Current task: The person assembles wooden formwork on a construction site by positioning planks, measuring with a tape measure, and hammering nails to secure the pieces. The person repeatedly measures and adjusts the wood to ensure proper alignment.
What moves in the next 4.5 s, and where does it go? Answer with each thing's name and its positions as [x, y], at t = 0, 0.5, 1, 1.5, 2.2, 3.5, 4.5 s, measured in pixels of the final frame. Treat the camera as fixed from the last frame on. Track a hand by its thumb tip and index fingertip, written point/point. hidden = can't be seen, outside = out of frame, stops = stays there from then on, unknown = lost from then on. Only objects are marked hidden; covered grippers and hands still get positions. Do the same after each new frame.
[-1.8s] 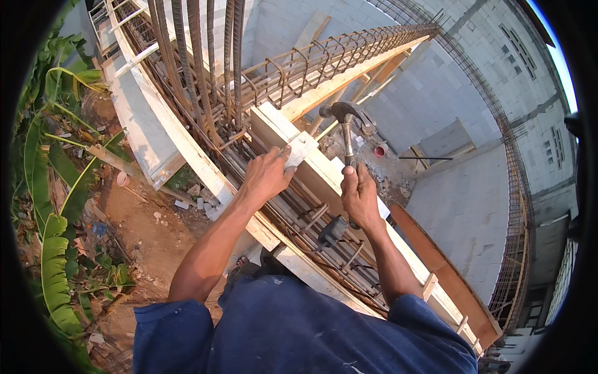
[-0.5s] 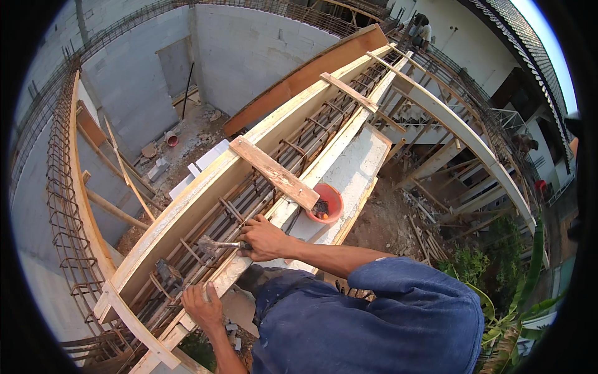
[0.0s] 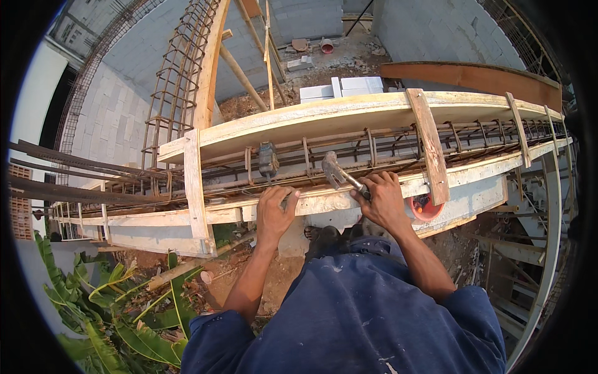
claw hammer with dark grip: [351, 181] [376, 187] [505, 204] [514, 243] [546, 214] [570, 157] [558, 130]
blue and black tape measure: [268, 160] [233, 148] [474, 200] [508, 231] [537, 212] [566, 154] [561, 141]
left hand: [289, 192]/[281, 187] [243, 141]/[220, 142] [463, 176]/[465, 182] [512, 220]/[513, 212] [502, 172]/[499, 151] [571, 153]/[561, 149] [563, 136]/[557, 137]
right hand: [353, 194]/[359, 180] [349, 203]/[350, 183] [496, 207]/[480, 187] [514, 238]/[507, 223] [547, 218]/[537, 203] [570, 156]/[563, 152] [561, 126]/[560, 123]

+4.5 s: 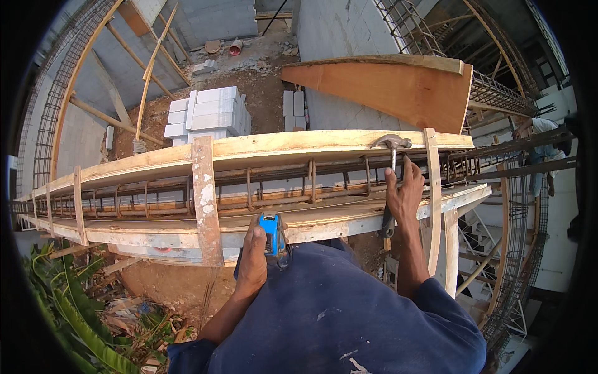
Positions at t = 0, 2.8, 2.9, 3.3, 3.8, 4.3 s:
claw hammer with dark grip: [392, 178] [373, 187] stops
blue and black tape measure: [271, 235] [287, 192] [294, 181] [282, 181] [283, 179] [275, 183]
handful of nails: hidden hidden hidden [233, 294] [222, 283] [214, 277]
right hand: [385, 171]/[400, 159] [287, 171]/[279, 172] [293, 175]/[288, 161] [276, 178]/[291, 181] [289, 167]/[284, 173] [285, 174]/[285, 176]

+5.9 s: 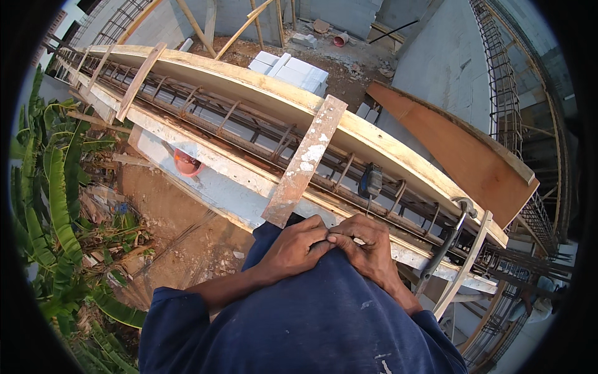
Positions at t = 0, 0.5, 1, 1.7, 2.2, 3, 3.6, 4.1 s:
claw hammer with dark grip: [449, 238] [452, 234] [475, 246] [335, 218] [341, 222] [394, 215] [448, 285] [419, 335]
handful of nails: [327, 237] [266, 193] [272, 195] [281, 192] [284, 193] [368, 241] [419, 269] [464, 271]
left hand: [333, 246]/[330, 240] [275, 189]/[278, 190] [283, 190]/[283, 187] [283, 193]/[284, 187] [287, 197]/[287, 191] [284, 179]/[277, 144] [423, 274]/[419, 268] [462, 277]/[464, 275]
right hand: [330, 239]/[331, 231] [440, 237]/[449, 235] [466, 248]/[463, 241] [343, 231]/[348, 213] [341, 235]/[349, 218] [360, 238]/[363, 224] [421, 275]/[415, 272] [407, 321]/[403, 321]

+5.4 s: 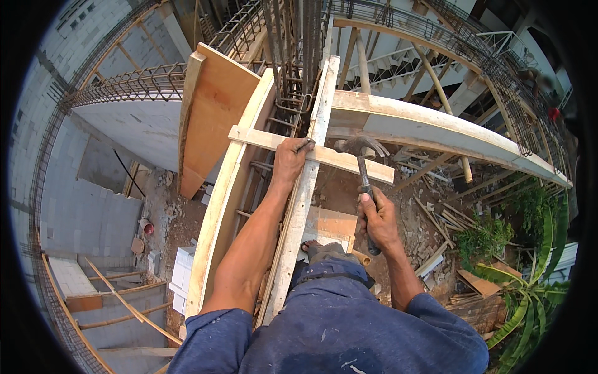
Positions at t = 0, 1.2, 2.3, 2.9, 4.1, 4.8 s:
claw hammer with dark grip: [364, 182] [338, 156] [299, 185] [215, 255] [231, 265] [231, 265]
blue and black tape measure: [231, 298] [231, 298] [231, 298] [231, 298] [289, 336] [325, 351]
handful of nails: [303, 146] [308, 148] [275, 213] hidden hidden hidden
left hand: [311, 146]/[309, 141] [314, 149]/[312, 143] [282, 213]/[278, 202] [263, 351]/[257, 350] [276, 348]/[269, 344] [295, 358]/[303, 353]
right hand: [363, 194]/[358, 192] [345, 171]/[349, 164] [313, 185]/[320, 191] [230, 241]/[226, 221] [259, 344]/[266, 339] [218, 326]/[226, 326]

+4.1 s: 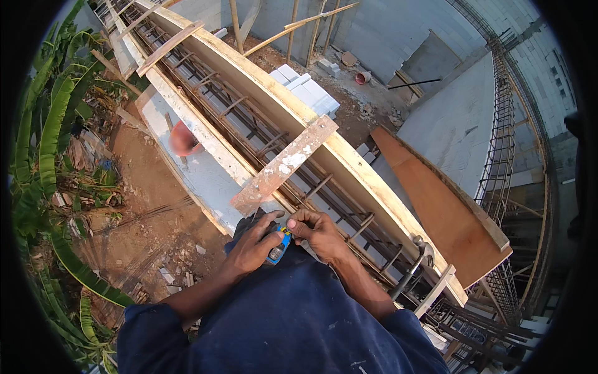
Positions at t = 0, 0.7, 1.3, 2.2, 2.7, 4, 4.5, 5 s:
blue and black tape measure: [278, 245] [227, 254] [229, 255] [231, 255] [231, 256] [239, 255] [233, 254] [214, 245]
left hand: [280, 236]/[277, 218] [240, 228]/[237, 232] [242, 230]/[243, 240] [241, 231]/[244, 241] [242, 231]/[245, 242] [246, 232]/[249, 241] [242, 230]/[245, 240] [224, 225]/[225, 232]
right hand: [291, 218]/[289, 223] [312, 162]/[307, 169] [313, 159]/[309, 166] [268, 232]/[298, 205] [274, 230]/[299, 209] [282, 229]/[300, 209] [277, 229]/[297, 208] [371, 185]/[379, 185]

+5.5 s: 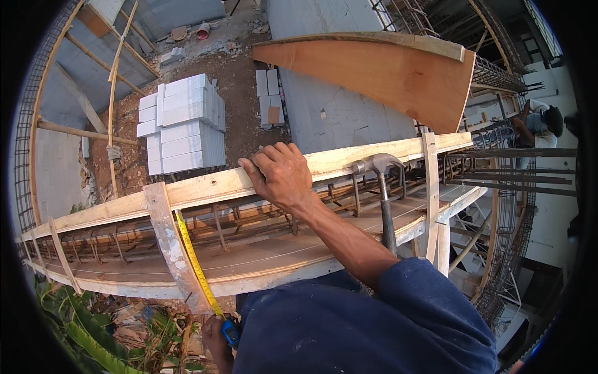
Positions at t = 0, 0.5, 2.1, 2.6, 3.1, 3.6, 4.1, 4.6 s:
claw hammer with dark grip: [385, 199] [385, 199] [385, 199] [385, 199] [374, 197] [385, 231] [410, 237] [406, 206]
blue and black tape measure: [231, 332] [236, 332] [227, 327] [240, 229] [242, 227] [246, 226] [259, 230] [258, 227]
left hand: [216, 316]/[225, 316] [223, 315]/[233, 316] [214, 300]/[220, 303] [242, 185]/[246, 198] [233, 184]/[240, 196] [237, 182]/[246, 193] [242, 187]/[247, 196] [240, 186]/[250, 199]
right hand: [246, 163]/[258, 164] [251, 159]/[265, 162] [249, 154]/[260, 154] [430, 204]/[441, 200] [364, 226]/[378, 217] [374, 253]/[366, 236] [406, 263]/[389, 263] [395, 228]/[389, 243]

